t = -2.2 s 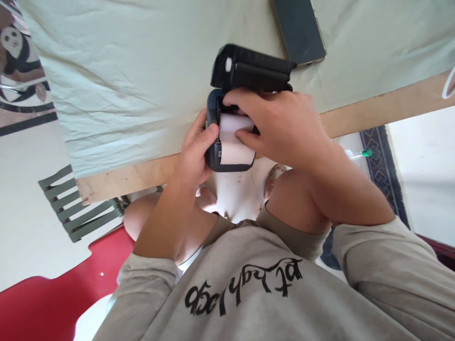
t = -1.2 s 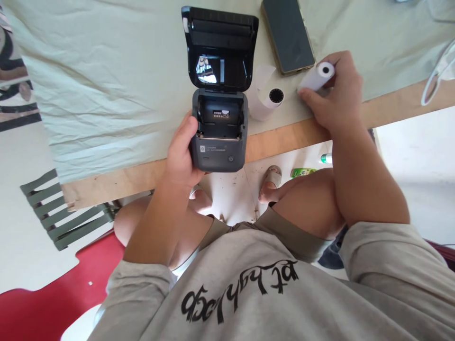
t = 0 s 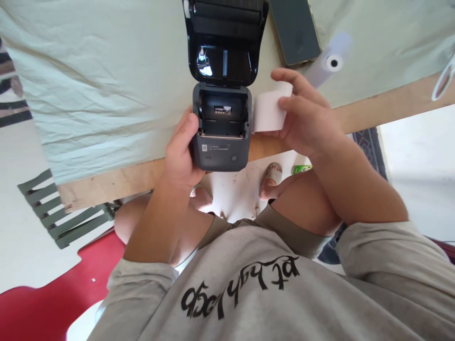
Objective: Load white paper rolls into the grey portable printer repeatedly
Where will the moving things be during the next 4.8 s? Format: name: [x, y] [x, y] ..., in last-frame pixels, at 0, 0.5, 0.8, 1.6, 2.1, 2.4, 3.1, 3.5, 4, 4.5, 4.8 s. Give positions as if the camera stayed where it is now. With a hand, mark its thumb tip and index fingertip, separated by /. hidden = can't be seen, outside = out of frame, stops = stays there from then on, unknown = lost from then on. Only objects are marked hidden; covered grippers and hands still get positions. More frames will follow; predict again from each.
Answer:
grey portable printer: [223, 117] [223, 117] [223, 117] [227, 122] [226, 120] [229, 118] [232, 127] [229, 126] [230, 127] [229, 120] [231, 120]
white paper roll with wide black core: [272, 110] [281, 110] [277, 109] [240, 109] [233, 135] [233, 132] hidden hidden hidden [231, 121] [234, 125]
left hand: [192, 108]/[213, 110] [188, 105]/[213, 111] [186, 105]/[213, 109] [208, 111]/[215, 105] [212, 123]/[216, 106] [229, 140]/[215, 102] [225, 142]/[216, 106] [223, 129]/[216, 106] [194, 105]/[215, 118] [211, 114]/[221, 111] [221, 122]/[222, 112]
right hand: [273, 102]/[273, 76] [272, 104]/[280, 98] [273, 100]/[265, 91] [252, 125]/[230, 97] [235, 145]/[238, 148] [262, 130]/[259, 129] [240, 137]/[230, 94] [234, 138]/[225, 92] [240, 148]/[231, 96] [274, 85]/[277, 90] [252, 109]/[243, 113]

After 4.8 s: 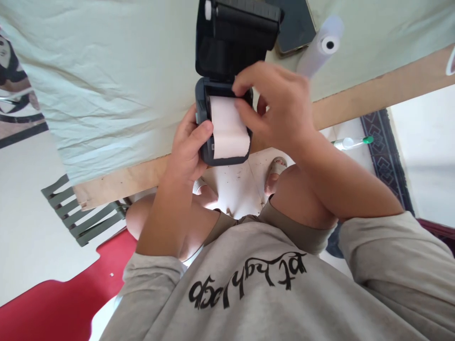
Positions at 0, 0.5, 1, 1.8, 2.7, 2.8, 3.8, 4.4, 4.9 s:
white paper roll with narrow core: [319, 53] [319, 53] [319, 53] hidden [319, 65] [320, 64] [262, 86] [218, 103] [218, 111]
white paper roll with wide black core: [228, 117] [232, 113] [275, 68] [262, 82] stops
left hand: [215, 114]/[217, 106] [204, 113]/[211, 108] [200, 108]/[210, 107] [203, 106]/[212, 105] [201, 108]/[211, 105] [201, 107]/[211, 105] [205, 107]/[214, 104] [204, 113]/[208, 104] [204, 110]/[208, 99]
right hand: [246, 100]/[237, 104] [243, 126]/[239, 89] [257, 86]/[267, 71] unknown

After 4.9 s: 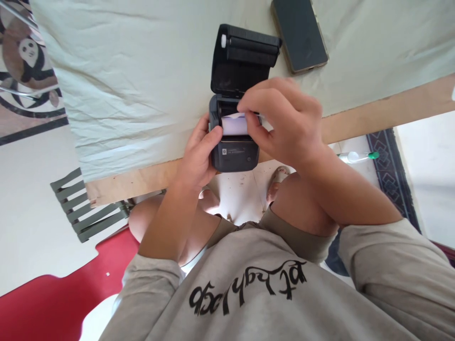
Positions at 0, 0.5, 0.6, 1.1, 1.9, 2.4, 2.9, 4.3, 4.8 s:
grey portable printer: [235, 123] [234, 122] [235, 123] [229, 137] [233, 134] [233, 133] [238, 123] stops
white paper roll with narrow core: [237, 124] [236, 129] [236, 131] hidden hidden hidden [242, 130] hidden [334, 76]
left hand: [221, 120]/[224, 111] [235, 139]/[220, 104] [237, 143]/[219, 104] [213, 132]/[220, 116] [202, 115]/[223, 116] [200, 112]/[217, 121] [220, 122]/[228, 115] [212, 117]/[225, 116] [212, 117]/[225, 115]
right hand: [255, 112]/[237, 119] [257, 126]/[254, 111] [271, 109]/[288, 44] [239, 138]/[232, 101] [241, 145]/[235, 103] [239, 149]/[232, 107] [285, 74]/[263, 99] unknown

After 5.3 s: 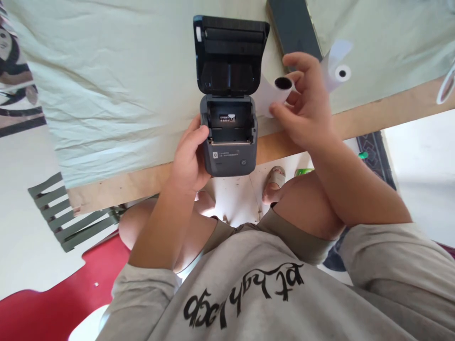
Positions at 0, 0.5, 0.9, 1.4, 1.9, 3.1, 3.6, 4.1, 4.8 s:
grey portable printer: [229, 124] [230, 123] [231, 123] [231, 123] [233, 126] [235, 133] [235, 133] [237, 128] [233, 128]
white paper roll with wide black core: [275, 95] [283, 106] [284, 105] [301, 93] [239, 120] hidden hidden hidden hidden
left hand: [206, 121]/[219, 117] [210, 120]/[222, 119] [210, 121]/[221, 115] [214, 121]/[220, 114] [218, 122]/[222, 112] [237, 147]/[223, 112] [238, 140]/[221, 111] unknown
right hand: [270, 107]/[276, 71] [284, 88]/[275, 87] [287, 86]/[282, 82] [292, 94]/[297, 69] [251, 130]/[238, 126] [246, 139]/[239, 95] [244, 150]/[237, 100] [248, 149]/[242, 98] [241, 151]/[235, 101]

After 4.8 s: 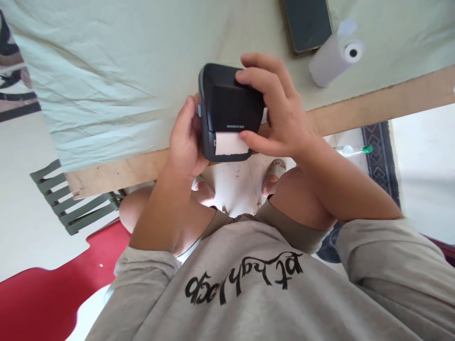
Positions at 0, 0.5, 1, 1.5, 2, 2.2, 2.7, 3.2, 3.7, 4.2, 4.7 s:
grey portable printer: [230, 111] [231, 104] [230, 109] [225, 104] [222, 102] [222, 101] stops
white paper roll with narrow core: [336, 61] [336, 61] [336, 61] [336, 61] [336, 61] [336, 61] [336, 61] [326, 72] [322, 73] [321, 73] [332, 53]
white paper roll with wide black core: hidden [235, 111] [235, 114] [257, 102] [294, 76] [274, 84] [269, 85] stops
left hand: [196, 88]/[224, 91] [207, 99]/[220, 100] [211, 103]/[223, 91] [196, 94]/[221, 100] [183, 88]/[220, 91] [184, 89]/[220, 95] [186, 88]/[220, 96] [191, 83]/[221, 96] [185, 81]/[223, 97] [185, 79]/[223, 97] [193, 85]/[224, 98]
right hand: [238, 136]/[232, 80] [280, 72]/[270, 75] [244, 117]/[239, 113] [254, 126]/[242, 97] [269, 93]/[281, 89] [267, 103]/[270, 76] [341, 77]/[363, 29] [315, 92]/[324, 53] [309, 97]/[316, 58] [310, 99]/[314, 61] [322, 75]/outside

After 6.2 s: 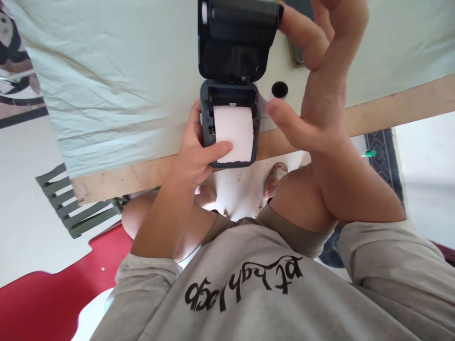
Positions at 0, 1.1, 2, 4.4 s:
grey portable printer: [230, 113] [230, 125] [230, 122] [227, 110]
white paper roll with narrow core: [233, 127] hidden hidden [345, 66]
left hand: [235, 140]/[216, 105] [229, 132]/[226, 113] [197, 108]/[217, 114] [193, 103]/[221, 109]
right hand: [277, 105]/outside [240, 137]/[241, 113] [245, 140]/[243, 108] [290, 112]/[287, 63]

